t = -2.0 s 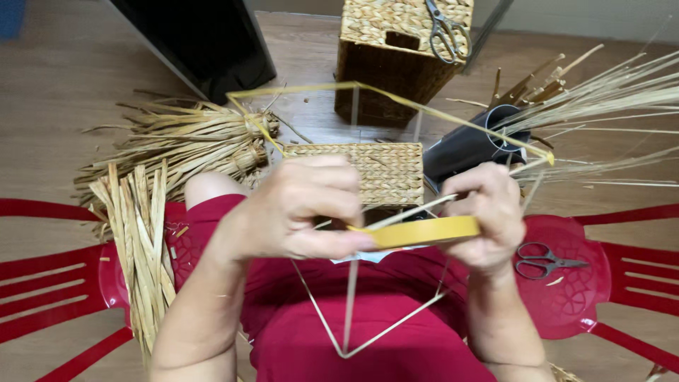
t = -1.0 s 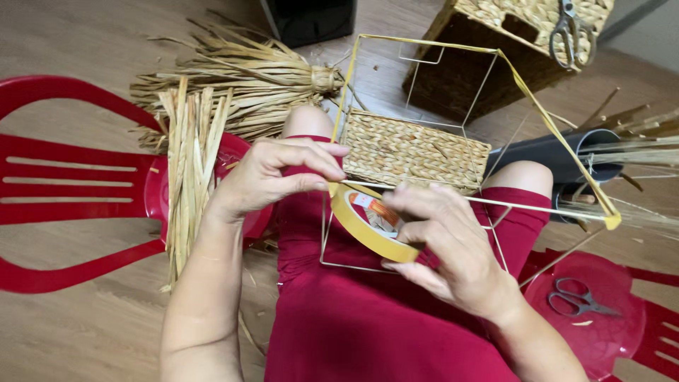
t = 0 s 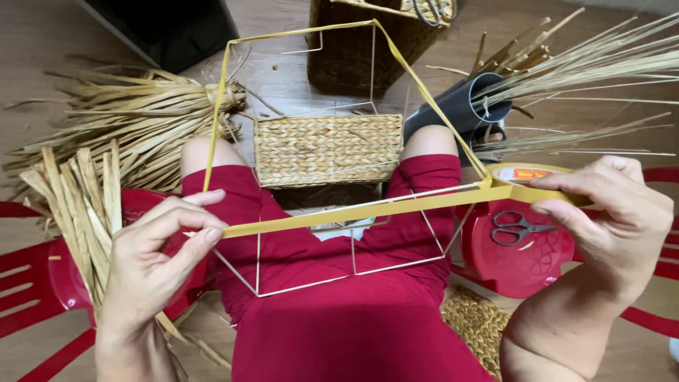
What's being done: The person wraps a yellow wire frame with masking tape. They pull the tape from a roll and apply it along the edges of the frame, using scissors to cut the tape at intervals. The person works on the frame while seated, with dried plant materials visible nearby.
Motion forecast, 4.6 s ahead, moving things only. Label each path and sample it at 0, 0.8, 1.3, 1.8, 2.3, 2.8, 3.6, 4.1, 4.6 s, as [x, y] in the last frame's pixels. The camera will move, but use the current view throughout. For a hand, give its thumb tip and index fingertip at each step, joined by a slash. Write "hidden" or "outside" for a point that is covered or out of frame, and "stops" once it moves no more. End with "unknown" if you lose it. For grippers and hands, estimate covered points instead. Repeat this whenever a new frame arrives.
box-shaped wire frame: [339, 164] [331, 165] [332, 162] [334, 162] [347, 160] [348, 157] [304, 150] [341, 145] [324, 149]
roll of yellow tape: [536, 183] [468, 173] [487, 171] [445, 181] [484, 166] [480, 187] [394, 93] [334, 154] [352, 151]
left hand: [218, 234]/[218, 228] [229, 229]/[231, 217] [336, 209]/[314, 210] [347, 213]/[354, 182] [475, 177]/[473, 165] [469, 175]/[467, 170] [263, 87]/[304, 126] [245, 148]/[271, 163] [296, 172]/[263, 169]
right hand: [528, 205]/[546, 180] [507, 180]/[508, 167] [356, 207]/[368, 204] [478, 181]/[475, 145] [485, 179]/[494, 163] [497, 197]/[494, 186] [406, 112]/[431, 96] [364, 166]/[360, 161] [368, 158]/[374, 136]

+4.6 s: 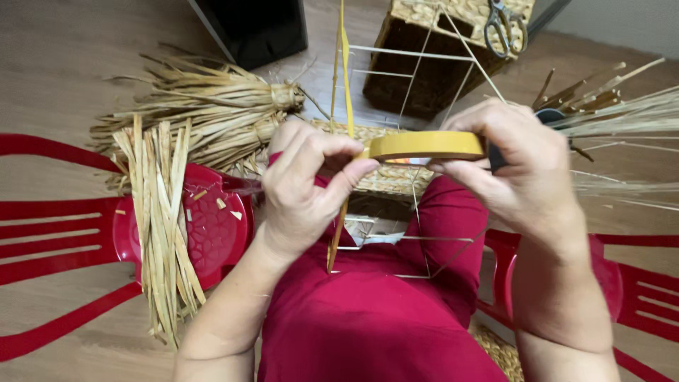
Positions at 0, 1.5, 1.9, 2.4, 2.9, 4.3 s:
box-shaped wire frame: [408, 138] [452, 142] [447, 145] [441, 143] [433, 144] [417, 118]
roll of yellow tape: [428, 147] [632, 202] [608, 186] [541, 168] [522, 172] [439, 125]
left hand: [374, 157]/[351, 147] [366, 166]/[359, 158] [358, 170]/[352, 166] [375, 165]/[367, 152] [419, 173]/[393, 166] [360, 125]/[373, 124]
right hand: [442, 157]/[454, 135] [635, 221]/[648, 194] [599, 189]/[612, 174] [551, 190]/[536, 161] [515, 178]/[525, 166] [458, 166]/[457, 124]

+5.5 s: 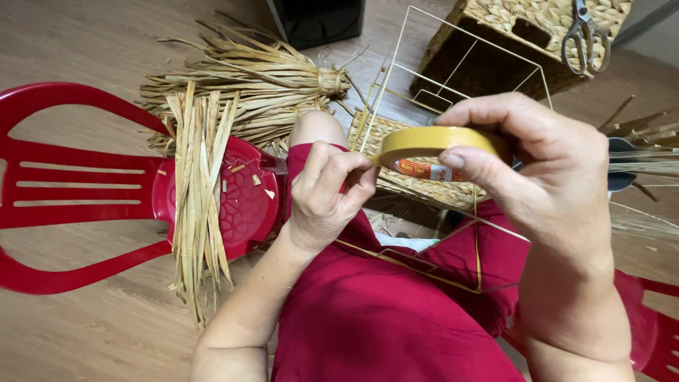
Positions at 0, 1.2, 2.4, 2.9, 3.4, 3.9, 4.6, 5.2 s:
box-shaped wire frame: [451, 159] [474, 156] [464, 162] [485, 166] [455, 167] [482, 207] [470, 228] [459, 179]
roll of yellow tape: [446, 153] [625, 268] [588, 245] [585, 245] [533, 212] [568, 282] [494, 229] [387, 173]
left hand: [374, 167]/[362, 159] [343, 167]/[344, 161] [424, 196]/[413, 189] [455, 210]/[470, 187] [587, 256]/[587, 252] [559, 310]/[546, 299] [464, 255]/[445, 232] [339, 156]/[345, 146]
right hand: [449, 146]/[451, 113] [604, 262]/[620, 245] [439, 208]/[452, 204] [608, 246]/[619, 210] [532, 262]/[535, 245] [602, 316]/[578, 277] [505, 261]/[515, 230] [394, 193]/[412, 180]

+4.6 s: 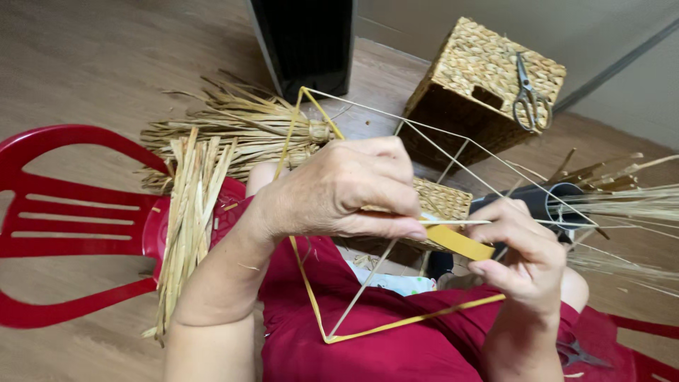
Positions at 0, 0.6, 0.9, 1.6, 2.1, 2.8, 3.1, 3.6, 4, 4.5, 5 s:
box-shaped wire frame: [424, 218] [429, 200] [422, 183] [431, 181] [422, 193] [427, 186] [425, 182] [430, 183] [431, 185] [430, 183] [426, 178]
roll of yellow tape: [456, 238] [369, 197] [366, 202] [606, 267] [626, 236] [604, 226] [571, 212] [574, 204] [574, 209] [583, 209] [586, 208]
left hand: [420, 239]/[406, 223] [328, 179]/[332, 172] [323, 188]/[325, 177] [306, 201]/[306, 195] [290, 209]/[291, 207] [291, 207]/[293, 201] [307, 207]/[318, 196] [357, 207]/[366, 190] [386, 204]/[382, 195] [420, 211]/[402, 210] [468, 213]/[482, 185]
right hand: [467, 264]/[474, 239] [375, 214]/[391, 203] [376, 227]/[385, 208] [634, 302]/[623, 270] [613, 226]/[619, 229] [596, 216]/[600, 219] [578, 215]/[576, 206] [420, 210]/[415, 187] [410, 198]/[409, 185] [464, 203]/[457, 182] [494, 197]/[498, 158]

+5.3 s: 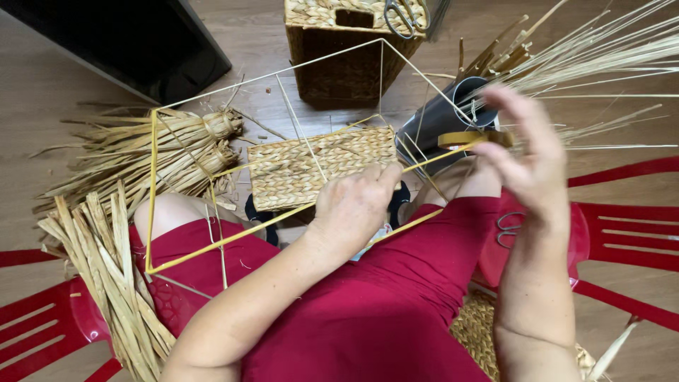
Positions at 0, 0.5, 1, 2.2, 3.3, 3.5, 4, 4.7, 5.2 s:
box-shaped wire frame: [308, 170] [321, 172] [343, 199] [325, 192] [272, 222] [274, 218] [306, 172] [303, 180] [293, 180]
roll of yellow tape: [475, 140] [461, 149] [537, 205] [289, 243] [321, 247] [351, 223] [540, 164] [490, 169] [372, 212]
left hand: [388, 186]/[390, 176] [478, 166]/[473, 156] [528, 224]/[498, 207] [228, 237]/[229, 229] [258, 246]/[261, 231] [217, 250]/[221, 237] [196, 235]/[192, 227] [191, 240]/[182, 220] [242, 226]/[239, 227]
right hand: [466, 149]/[485, 94] [477, 156]/[484, 142] [537, 223]/[535, 203] [303, 262]/[314, 235] [275, 272]/[251, 245] [373, 228]/[340, 197] [548, 186]/[553, 164] [477, 172]/[483, 160] [369, 200]/[358, 183]

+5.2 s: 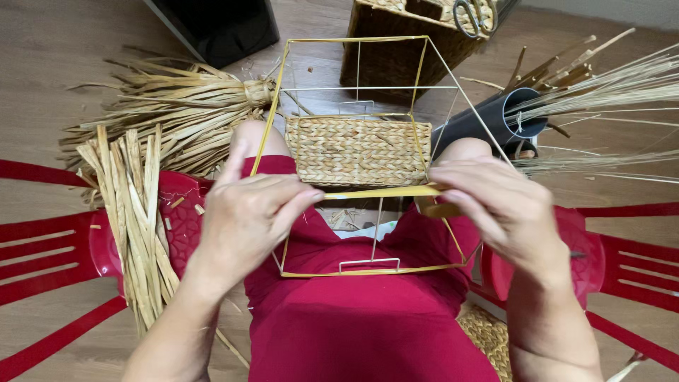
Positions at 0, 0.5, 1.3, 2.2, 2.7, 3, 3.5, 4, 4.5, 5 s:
box-shaped wire frame: [377, 159] [375, 163] [380, 164] [458, 159] [408, 152] [399, 147] [390, 153] [385, 151] [391, 147] [389, 146]
roll of yellow tape: [451, 205] [497, 189] [512, 179] [414, 170] [319, 162] [340, 184] [663, 164] [614, 147] [608, 147] [602, 155]
left hand: [318, 196]/[311, 197] [361, 202]/[359, 187] [525, 199]/[521, 190] [337, 160]/[326, 157] [259, 154]/[264, 145] [258, 161]/[264, 147] [237, 181]/[237, 174] [222, 183]/[224, 181] [227, 187]/[226, 165] [245, 190]/[245, 182]
right hand: [449, 192]/[442, 174] [387, 206]/[386, 191] [494, 196]/[495, 189] [424, 167]/[446, 167] [329, 176]/[347, 159] [348, 221]/[354, 185] [631, 165]/[647, 155] [587, 136]/[594, 140] [583, 140]/[587, 141] [587, 148]/[588, 147]

